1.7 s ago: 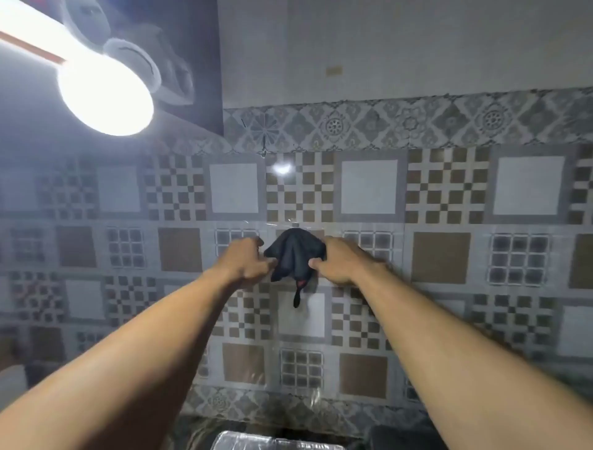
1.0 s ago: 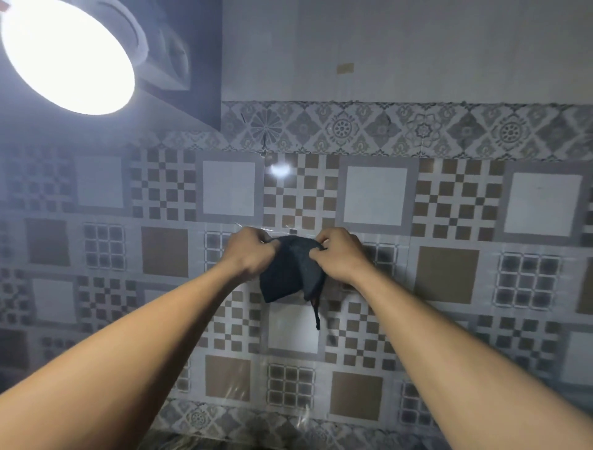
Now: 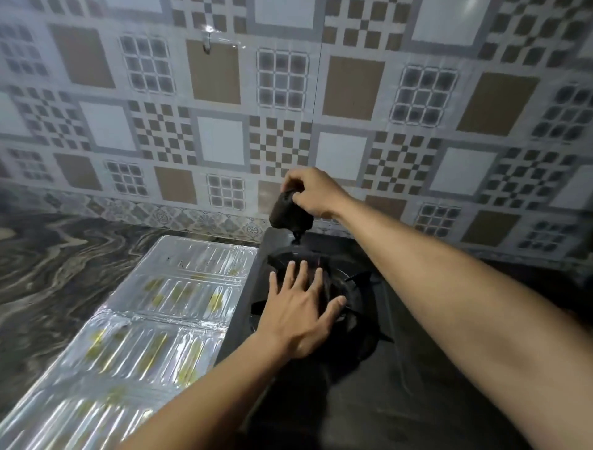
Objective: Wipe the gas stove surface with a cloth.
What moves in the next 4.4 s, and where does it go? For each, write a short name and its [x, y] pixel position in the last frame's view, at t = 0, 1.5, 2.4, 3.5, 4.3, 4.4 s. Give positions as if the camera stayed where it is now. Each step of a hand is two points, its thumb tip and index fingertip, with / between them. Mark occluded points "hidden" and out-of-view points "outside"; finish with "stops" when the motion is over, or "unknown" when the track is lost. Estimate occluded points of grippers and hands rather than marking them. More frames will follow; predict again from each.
dark cloth with red tag and loop: [291, 212] [339, 249] [449, 270] [426, 309] [399, 344] [393, 361]
left hand: [341, 296]/[318, 263] [367, 292]/[344, 257] [369, 295]/[346, 260] [380, 305]/[362, 270] [375, 307]/[366, 275] [375, 309]/[366, 276]
right hand: [299, 198]/[283, 195] [347, 249]/[330, 239] [442, 269]/[447, 253] [425, 309]/[420, 289] [404, 349]/[395, 337] [391, 372]/[384, 352]

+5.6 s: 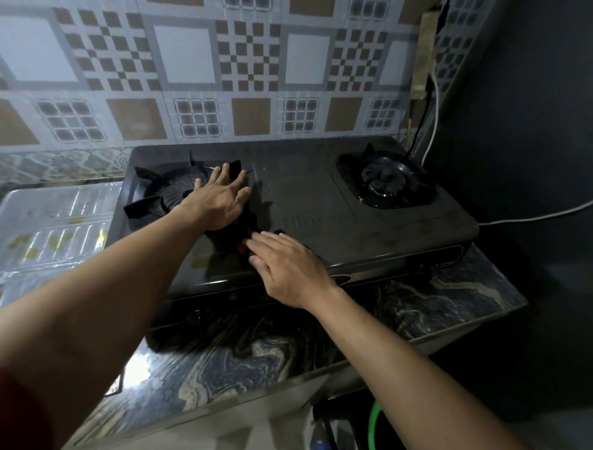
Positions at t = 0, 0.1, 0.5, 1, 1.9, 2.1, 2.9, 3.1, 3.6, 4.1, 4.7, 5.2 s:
dark cloth with red tag and loop: [254, 247] [274, 240] [360, 218] [406, 217] [434, 175] [422, 164] [353, 138] [341, 139] [329, 137] [292, 141] [262, 180] [221, 245]
left hand: [246, 190]/[242, 170] [247, 188]/[242, 170] [314, 204]/[308, 180] [349, 223]/[338, 200] [339, 210]/[319, 188] [329, 215]/[319, 186] [344, 206]/[327, 173] [342, 207]/[325, 172] [339, 208]/[323, 172] [332, 196]/[319, 171] [210, 192]/[202, 179] [180, 195]/[177, 174]
right hand: [255, 258]/[250, 240] [276, 250]/[269, 233] [362, 222]/[359, 208] [410, 220]/[406, 210] [439, 179]/[430, 171] [425, 167]/[417, 160] [357, 136]/[355, 137] [344, 136]/[344, 139] [337, 139]/[329, 139] [293, 143]/[290, 132] [269, 180]/[252, 176] [224, 252]/[226, 229]

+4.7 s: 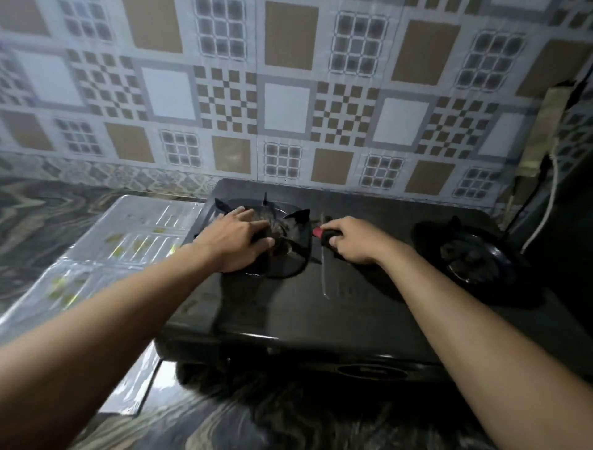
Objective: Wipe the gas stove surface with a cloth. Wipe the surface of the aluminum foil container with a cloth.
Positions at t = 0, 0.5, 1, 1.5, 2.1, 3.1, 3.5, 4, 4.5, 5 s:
dark cloth with red tag and loop: [326, 237] [268, 298] [134, 296] [217, 279] [168, 251] [87, 239] [111, 229] [115, 220] [127, 206] [193, 207]
left hand: [272, 239]/[268, 223] [244, 236]/[247, 213] [240, 224]/[250, 216] [193, 233]/[226, 215] [118, 230]/[125, 221] [68, 235]/[67, 219] [98, 239]/[97, 227] [88, 230]/[121, 192] [90, 235]/[123, 198] [89, 236]/[124, 198]
right hand: [334, 238]/[317, 230] [269, 307]/[277, 281] [134, 311]/[139, 289] [216, 284]/[208, 273] [178, 245]/[167, 223] [104, 213]/[102, 197] [114, 210]/[108, 202] [114, 198]/[120, 188] [113, 215]/[125, 202] [183, 211]/[198, 201]

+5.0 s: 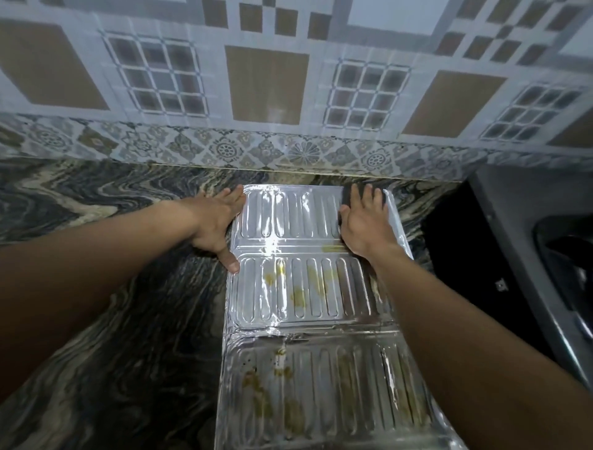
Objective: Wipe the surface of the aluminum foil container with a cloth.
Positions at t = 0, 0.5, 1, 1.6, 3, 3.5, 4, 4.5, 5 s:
dark cloth with red tag and loop: [359, 198] [373, 236] [268, 235] [297, 277] [392, 337] [336, 338] [242, 375] [319, 356] [399, 351]
left hand: [236, 273]/[246, 190] [243, 272]/[249, 202] [233, 304]/[242, 215] [263, 300]/[257, 222] [258, 358]/[256, 255] [244, 336]/[255, 259] [238, 328]/[253, 259] [241, 325]/[254, 257] [247, 364]/[274, 303]
right hand: [347, 206]/[359, 185] [366, 245]/[380, 221] [262, 248]/[264, 222] [306, 286]/[295, 254] [400, 356]/[388, 314] [331, 381]/[332, 318] [222, 420]/[218, 357] [316, 379]/[315, 332] [398, 374]/[406, 330]

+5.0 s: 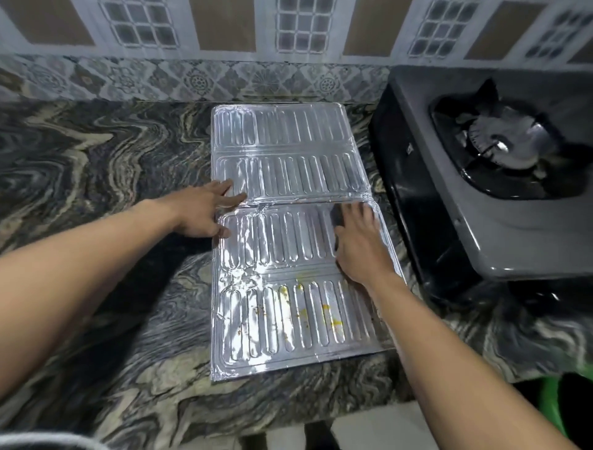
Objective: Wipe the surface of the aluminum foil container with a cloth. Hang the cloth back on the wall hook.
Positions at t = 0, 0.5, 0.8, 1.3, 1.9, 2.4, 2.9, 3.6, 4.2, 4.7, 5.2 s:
dark cloth with red tag and loop: [345, 216] [234, 264] [238, 291] [379, 274] [252, 351] [384, 310] [411, 336] [563, 305] outside outside outside
left hand: [230, 233]/[248, 191] [230, 232]/[245, 190] [230, 230]/[246, 188] [243, 266]/[251, 219] [239, 258]/[247, 215] [237, 269]/[262, 236] [376, 327]/[383, 287] [468, 245]/[483, 225] outside outside outside
right hand: [344, 231]/[350, 202] [231, 290]/[232, 247] [247, 323]/[234, 272] [381, 283]/[387, 255] [263, 371]/[235, 335] [376, 324]/[378, 293] [406, 331]/[398, 326] [543, 276]/[501, 250] unknown

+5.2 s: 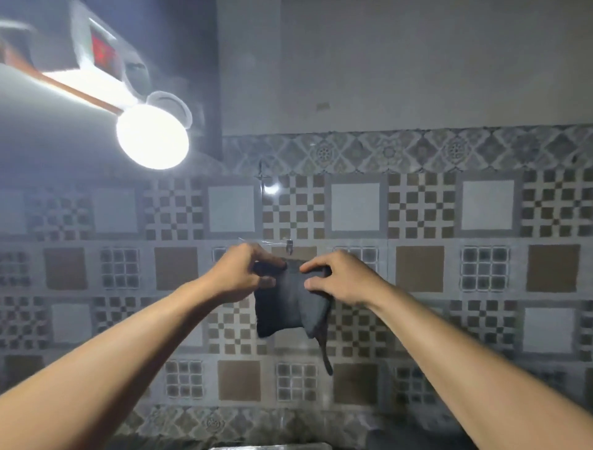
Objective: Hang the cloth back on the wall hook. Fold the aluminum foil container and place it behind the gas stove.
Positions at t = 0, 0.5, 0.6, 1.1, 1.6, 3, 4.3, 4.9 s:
dark cloth with red tag and loop: [290, 297] [285, 264] [286, 270] stops
ribbed aluminum foil container: [271, 446] [271, 446] [271, 446] [271, 446] [271, 446] outside outside outside
left hand: [275, 279]/[285, 264] [278, 260]/[278, 253] [273, 265]/[281, 251] [261, 275]/[280, 261] [271, 315]/[257, 301] outside outside outside
right hand: [307, 280]/[298, 268] [309, 258]/[300, 244] [307, 267]/[298, 254] [317, 276]/[298, 254] [295, 308]/[293, 283] outside outside [211, 437]/[183, 444]

